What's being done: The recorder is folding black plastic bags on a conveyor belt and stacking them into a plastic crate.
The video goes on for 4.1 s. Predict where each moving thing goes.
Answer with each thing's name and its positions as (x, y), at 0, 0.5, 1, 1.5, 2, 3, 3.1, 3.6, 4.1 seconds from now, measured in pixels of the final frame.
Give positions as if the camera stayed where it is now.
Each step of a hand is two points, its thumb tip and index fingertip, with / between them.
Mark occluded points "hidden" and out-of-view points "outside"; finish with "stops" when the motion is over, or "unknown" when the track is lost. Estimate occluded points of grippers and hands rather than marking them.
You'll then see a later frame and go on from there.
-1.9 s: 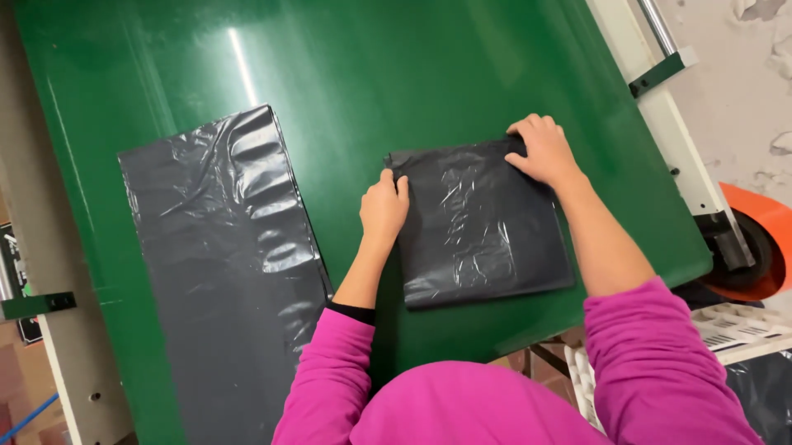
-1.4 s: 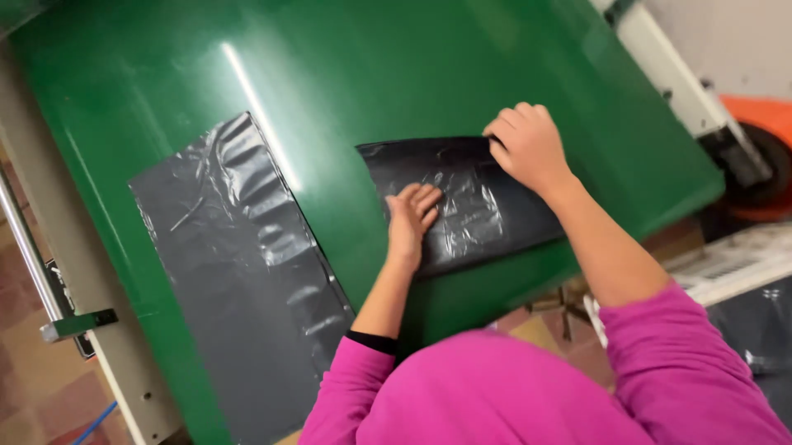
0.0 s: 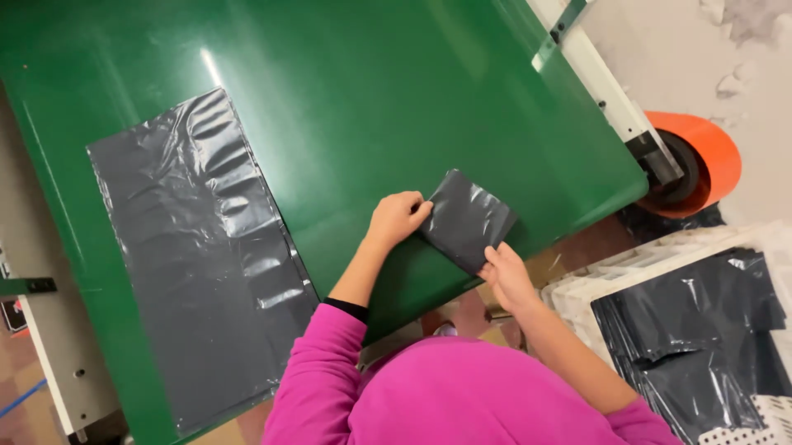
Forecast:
black plastic bag: (468, 221) (471, 230) (464, 249) stops
black plastic bag: (204, 257) (204, 257) (227, 265) (233, 287) (269, 271) (247, 271) (244, 272) (246, 285) (296, 285)
left hand: (431, 207)/(421, 211) (411, 240)/(400, 228) (303, 397)/(259, 360) (224, 436)/(221, 422) (139, 273)/(135, 268) (105, 272)/(161, 257) (95, 280)/(156, 263) (171, 352)/(169, 344) (228, 275)/(244, 291)
right hand: (491, 246)/(482, 242) (421, 245)/(423, 209) (328, 396)/(293, 358) (312, 384)/(293, 383) (271, 225)/(275, 216) (238, 254)/(226, 248) (248, 277)/(236, 273) (244, 338)/(224, 319) (300, 320)/(293, 314)

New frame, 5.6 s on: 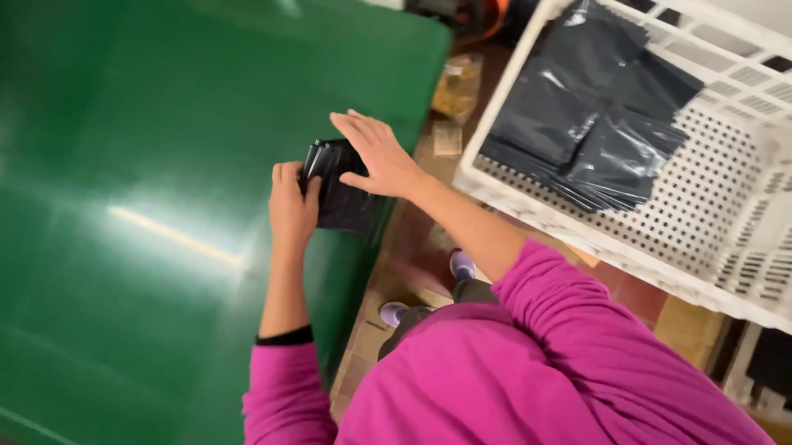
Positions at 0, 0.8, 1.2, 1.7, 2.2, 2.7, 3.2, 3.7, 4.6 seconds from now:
black plastic bag: (343, 192) (556, 133) hidden hidden hidden hidden hidden hidden hidden
black plastic bag: (339, 183) (571, 122) (531, 119) hidden hidden hidden hidden hidden hidden
black plastic bag: hidden hidden (123, 76) (123, 76) (270, 196) (236, 231) (245, 225) (244, 226) (219, 252)
left hand: (316, 179)/(304, 169) (565, 173)/(541, 175) (543, 167)/(530, 178) (411, 256)/(367, 230) (345, 289)/(336, 278) (136, 298)/(134, 290) (154, 257)/(160, 262) (148, 264)/(144, 270) (238, 320)/(206, 313)
right hand: (348, 171)/(344, 109) (612, 120)/(661, 92) (505, 137)/(528, 87) (475, 151)/(475, 137) (402, 223)/(391, 210) (255, 178)/(243, 164) (224, 162)/(203, 132) (222, 166)/(210, 148) (289, 220)/(268, 220)

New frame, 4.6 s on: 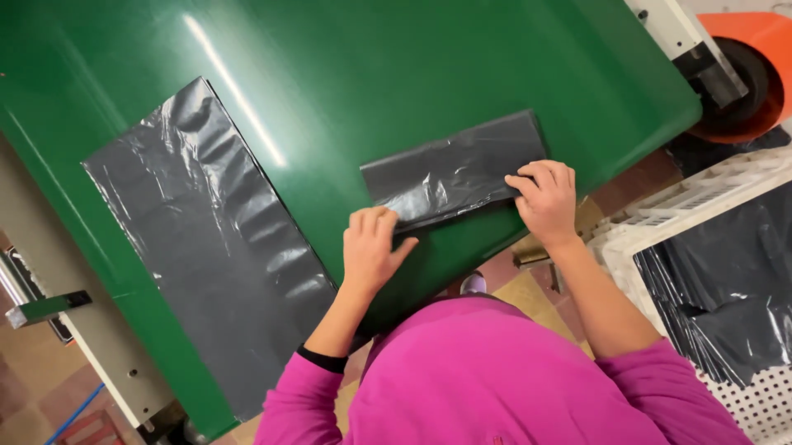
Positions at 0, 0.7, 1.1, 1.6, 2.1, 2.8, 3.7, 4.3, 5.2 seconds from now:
black plastic bag: (455, 173) (491, 212) (503, 208) (504, 209) (517, 200) stops
black plastic bag: (210, 245) (210, 245) (210, 245) (210, 245) (252, 284) (312, 280) (313, 229) (300, 235) (352, 240)
left hand: (411, 241)/(397, 214) (484, 229)/(475, 230) (474, 194)/(459, 199) (461, 197)/(446, 194) (366, 411)/(314, 388) outside (185, 225)/(163, 220) (144, 292)/(199, 255) (294, 249)/(300, 269)
right hand: (522, 192)/(511, 178) (483, 275)/(467, 264) (524, 228)/(521, 229) (457, 216)/(462, 184) (393, 376)/(354, 335) (398, 373)/(385, 367) (280, 175)/(272, 155) (301, 266)/(288, 263) (361, 283)/(352, 275)

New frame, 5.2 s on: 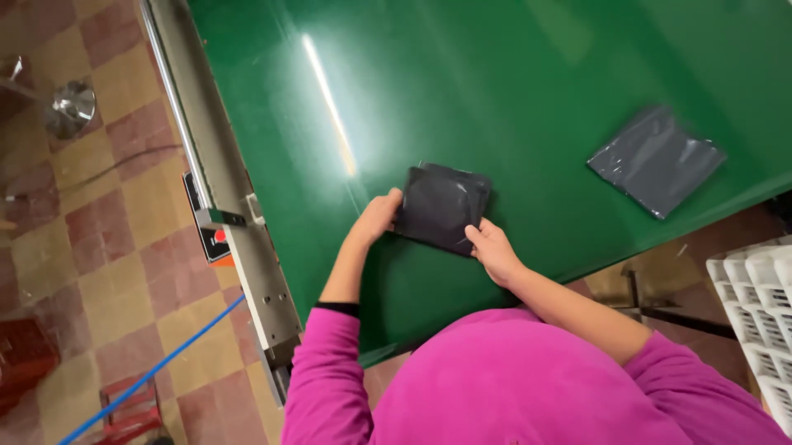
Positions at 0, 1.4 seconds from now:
black plastic bag: (442, 208) (620, 154)
left hand: (398, 190)/(400, 214) (639, 127)/(608, 115)
right hand: (465, 226)/(455, 219) (673, 159)/(726, 127)

